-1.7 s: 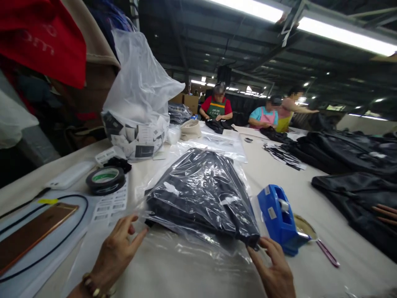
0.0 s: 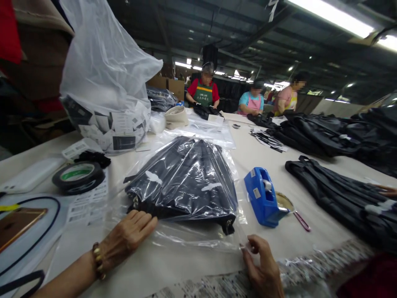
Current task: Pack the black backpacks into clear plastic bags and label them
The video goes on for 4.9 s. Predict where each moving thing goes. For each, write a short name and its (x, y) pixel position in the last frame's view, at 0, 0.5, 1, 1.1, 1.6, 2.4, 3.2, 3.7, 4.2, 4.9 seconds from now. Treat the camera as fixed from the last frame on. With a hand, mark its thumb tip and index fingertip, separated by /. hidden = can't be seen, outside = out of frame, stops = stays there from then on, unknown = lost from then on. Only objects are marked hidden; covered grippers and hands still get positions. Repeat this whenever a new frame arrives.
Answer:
left hand: (149, 225)/(157, 223) (175, 226)/(183, 224) (177, 260)/(183, 228) (177, 245)/(181, 228) (185, 221)/(181, 227) (200, 213)/(196, 216) (208, 215)/(195, 219) stops
right hand: (249, 249)/(248, 242) (216, 265)/(203, 249) (215, 260)/(203, 249) (216, 259)/(202, 249) (214, 223)/(214, 232) (240, 234)/(238, 238) (248, 224)/(250, 222) (285, 211)/(286, 211) (279, 198)/(278, 204) (279, 232)/(279, 235)

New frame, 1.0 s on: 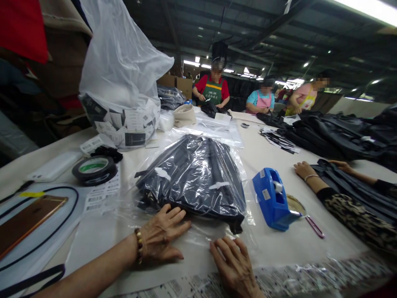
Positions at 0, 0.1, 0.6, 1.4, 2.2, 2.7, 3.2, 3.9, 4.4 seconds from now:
black backpack in clear plastic bag: (195, 178) (195, 178) (194, 177) (195, 176) (191, 176) (191, 178) (189, 178) (193, 177) (187, 175)
left hand: (184, 254)/(190, 225) (184, 240)/(189, 224) (193, 217)/(189, 223) (208, 211)/(203, 214) (216, 213)/(203, 216) (215, 211)/(202, 216) (212, 212)/(202, 216) (214, 213)/(204, 217) (207, 211)/(204, 215)
right hand: (223, 258)/(210, 246) (224, 257)/(210, 246) (222, 221)/(222, 230) (248, 234)/(246, 239) (256, 225)/(259, 223) (298, 215)/(298, 214) (291, 201)/(289, 207) (291, 236)/(290, 239) (219, 213)/(221, 217)

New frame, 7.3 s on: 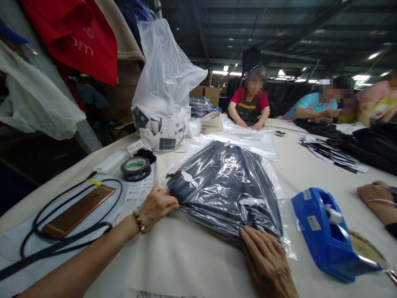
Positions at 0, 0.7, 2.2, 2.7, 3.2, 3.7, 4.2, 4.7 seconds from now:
black backpack in clear plastic bag: (225, 186) (224, 186) (219, 189) (221, 193) (216, 188) (208, 186) stops
left hand: (179, 205)/(175, 208) (180, 198)/(184, 197) (178, 195)/(181, 195) (181, 200)/(181, 197) (177, 204)/(182, 196) (176, 203)/(182, 196) stops
right hand: (252, 246)/(240, 231) (250, 245)/(240, 230) outside/(390, 275) unknown

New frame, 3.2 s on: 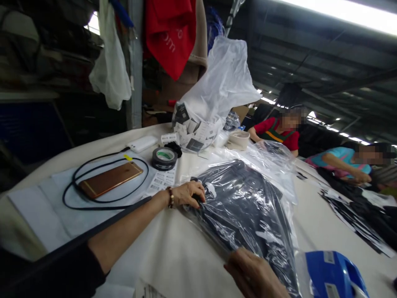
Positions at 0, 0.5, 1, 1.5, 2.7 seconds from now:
black backpack in clear plastic bag: (242, 211) (236, 206) (236, 206) (235, 205) (238, 213)
left hand: (197, 209)/(204, 204) (195, 208)/(204, 203) (192, 205)/(203, 202) (193, 205)/(203, 202) (202, 221)/(199, 217)
right hand: (230, 269)/(233, 284) (202, 217)/(204, 223) (198, 205)/(200, 206) (205, 206)/(203, 209) (225, 240)/(224, 219)

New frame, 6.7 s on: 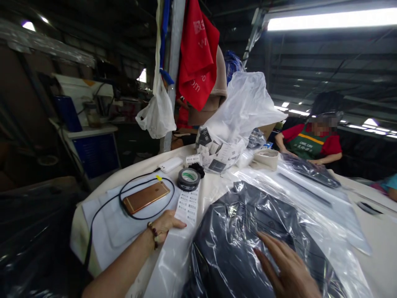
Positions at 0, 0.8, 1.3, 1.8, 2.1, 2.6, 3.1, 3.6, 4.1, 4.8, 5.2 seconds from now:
black backpack in clear plastic bag: (254, 244) (254, 244) (254, 244) (254, 244) (254, 244) (254, 244) (264, 244) (263, 239) (263, 237) (262, 235) (265, 232)
small white barcode label: hidden (185, 213) (203, 200) (236, 236) (258, 254) (261, 224) (281, 219) (274, 218) stops
white sheet of barcode labels: (180, 232) (181, 223) (180, 223) (186, 208) stops
left hand: (186, 228)/(189, 220) (187, 218)/(192, 212) (187, 218)/(192, 212) (223, 217)/(220, 227) (256, 243)/(247, 251) (261, 217)/(253, 223) (281, 217)/(277, 217) (276, 216)/(272, 217) (274, 219)/(270, 218) (270, 218)/(273, 220) (268, 225)/(278, 226)
right hand: (247, 249)/(243, 232) (192, 212)/(188, 211) (206, 200)/(202, 199) (245, 241)/(248, 233) (259, 260)/(261, 252) (266, 260)/(260, 239) (261, 263)/(252, 235) (258, 262)/(252, 235) unknown

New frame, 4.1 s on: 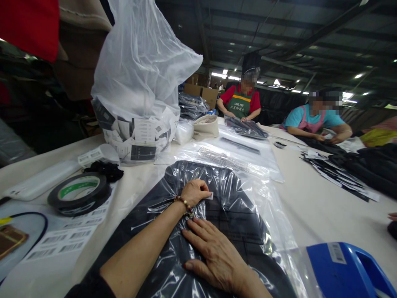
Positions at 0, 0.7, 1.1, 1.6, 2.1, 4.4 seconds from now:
black backpack in clear plastic bag: (194, 230) (193, 228) (195, 222) (196, 225) (192, 234) hidden
left hand: (211, 194)/(207, 195) (207, 195)/(210, 195) (207, 203)/(216, 199) (207, 218)/(224, 205) (215, 213)/(225, 210) unknown

